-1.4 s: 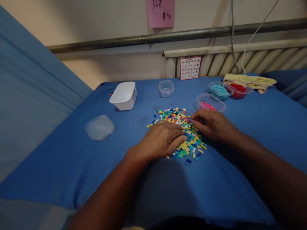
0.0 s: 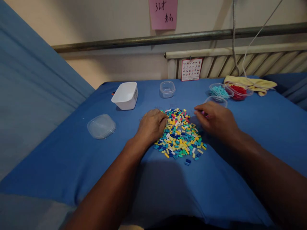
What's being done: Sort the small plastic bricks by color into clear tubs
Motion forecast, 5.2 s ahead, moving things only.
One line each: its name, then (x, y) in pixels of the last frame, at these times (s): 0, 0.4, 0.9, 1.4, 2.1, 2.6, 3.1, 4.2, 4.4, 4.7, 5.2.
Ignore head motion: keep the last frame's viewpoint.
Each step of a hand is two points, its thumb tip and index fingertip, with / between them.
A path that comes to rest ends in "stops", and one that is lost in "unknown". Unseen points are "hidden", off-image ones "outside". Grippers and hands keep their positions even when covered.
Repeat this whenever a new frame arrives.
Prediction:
clear tub of pink bricks: (215, 102) (209, 105) stops
small pink brick: hidden hidden hidden hidden (190, 119) (184, 122) hidden hidden hidden hidden hidden
left hand: (166, 119)/(168, 120) (166, 117)/(169, 116) (171, 118)/(174, 118) (173, 119)/(176, 119) (176, 119)/(179, 118) (184, 122)/(185, 122) (184, 125)/(187, 125) (168, 124)/(176, 122) (163, 122)/(169, 121) (174, 123)/(177, 115) (182, 138)/(183, 124)
right hand: (197, 113)/(195, 111) (207, 114)/(203, 113) (187, 120)/(183, 119) (192, 124)/(189, 123) (189, 122)/(189, 121) (183, 123)/(183, 122) (182, 124)/(184, 123) (191, 120)/(179, 112) (186, 126)/(174, 121) (179, 127)/(172, 118) (188, 142)/(180, 126)

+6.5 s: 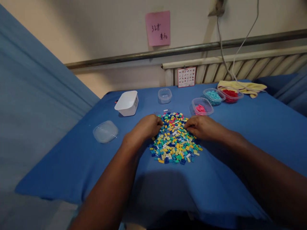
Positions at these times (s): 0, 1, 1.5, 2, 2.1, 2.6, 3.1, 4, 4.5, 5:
left hand: (159, 127)/(163, 127) (160, 128)/(162, 127) (172, 135)/(176, 135) (179, 132)/(178, 129) (181, 132)/(180, 129) (182, 132)/(181, 127) (183, 127)/(181, 129) (159, 126)/(161, 127) (174, 124)/(172, 123) (172, 120)/(172, 123)
right hand: (189, 127)/(185, 129) (187, 128)/(185, 127) (180, 134)/(178, 136) (181, 130)/(180, 129) (181, 130)/(181, 129) (182, 132)/(178, 131) (181, 131)/(178, 130) (188, 122)/(183, 120) (181, 128)/(175, 125) (184, 122)/(183, 122)

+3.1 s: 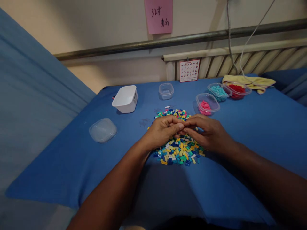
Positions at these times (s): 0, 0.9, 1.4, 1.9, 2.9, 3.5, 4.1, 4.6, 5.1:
small pink brick: hidden hidden hidden (187, 115) (183, 121) (183, 120) hidden hidden hidden
left hand: (188, 126)/(185, 128) (160, 124)/(163, 125) (177, 122)/(175, 120) (174, 118)/(174, 120) (175, 122)/(175, 123) (187, 122)/(185, 121) (181, 117)/(183, 116) (179, 125)/(177, 129) (185, 120)/(186, 125)
right hand: (186, 130)/(183, 128) (192, 119)/(187, 118) (184, 127)/(178, 123) (188, 120)/(186, 120) (185, 125)/(183, 125) (187, 122)/(181, 120) (189, 117)/(185, 116) (190, 120)/(187, 119) (184, 122)/(183, 120)

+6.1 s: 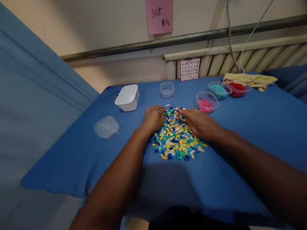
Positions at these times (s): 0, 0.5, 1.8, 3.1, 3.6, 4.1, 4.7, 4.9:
small pink brick: hidden (181, 118) (179, 112) (183, 117) (183, 116) hidden hidden hidden
left hand: (164, 113)/(168, 112) (160, 119)/(166, 118) (182, 113)/(178, 113) (183, 117)/(185, 115) (185, 117)/(183, 114) (156, 105)/(157, 103) (155, 106)/(157, 105) (157, 106)/(159, 104)
right hand: (187, 120)/(178, 113) (184, 121)/(178, 117) (179, 119)/(178, 116) (182, 117)/(185, 113) (181, 119)/(181, 116) (210, 102)/(207, 98) (185, 113)/(183, 114) (182, 115)/(180, 116)

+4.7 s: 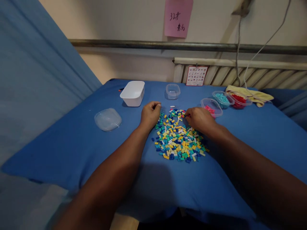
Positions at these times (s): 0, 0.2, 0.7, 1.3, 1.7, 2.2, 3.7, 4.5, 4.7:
left hand: (160, 105)/(161, 104) (162, 106)/(164, 104) (185, 123)/(187, 121) (183, 118)/(184, 117) (187, 118)/(187, 117) (189, 120)/(190, 118) (161, 105)/(163, 104) (162, 105)/(164, 104) (163, 106)/(165, 104)
right hand: (188, 117)/(186, 117) (186, 118)/(183, 118) (185, 122)/(186, 119) (187, 120)/(187, 118) (185, 119)/(187, 121) (188, 121)/(188, 123) (179, 116)/(173, 117) (186, 110)/(182, 110) (185, 112)/(181, 113)

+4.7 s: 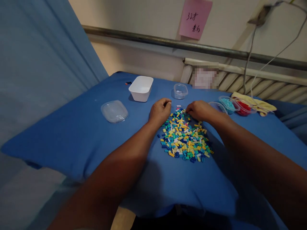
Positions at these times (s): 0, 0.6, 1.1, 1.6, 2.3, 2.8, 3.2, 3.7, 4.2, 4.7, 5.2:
small pink brick: hidden hidden hidden (188, 122) (193, 115) (192, 115) (192, 116) (193, 116) hidden hidden hidden
left hand: (170, 103)/(173, 102) (189, 114)/(193, 110) (184, 108)/(182, 108) (187, 111)/(186, 108) (192, 118)/(195, 115) (194, 118)/(192, 116) (194, 118)/(192, 117) (195, 119)/(195, 117) (198, 116)/(193, 115) (168, 97)/(167, 100) (170, 100)/(170, 104)
right hand: (191, 113)/(186, 113) (189, 111)/(192, 113) (188, 122)/(184, 122) (189, 122)/(185, 120) (192, 116)/(193, 114) (192, 116)/(193, 114) (193, 118)/(193, 117) (194, 118)/(192, 115) (195, 119)/(189, 113) (214, 110)/(208, 105) (195, 116)/(185, 113)

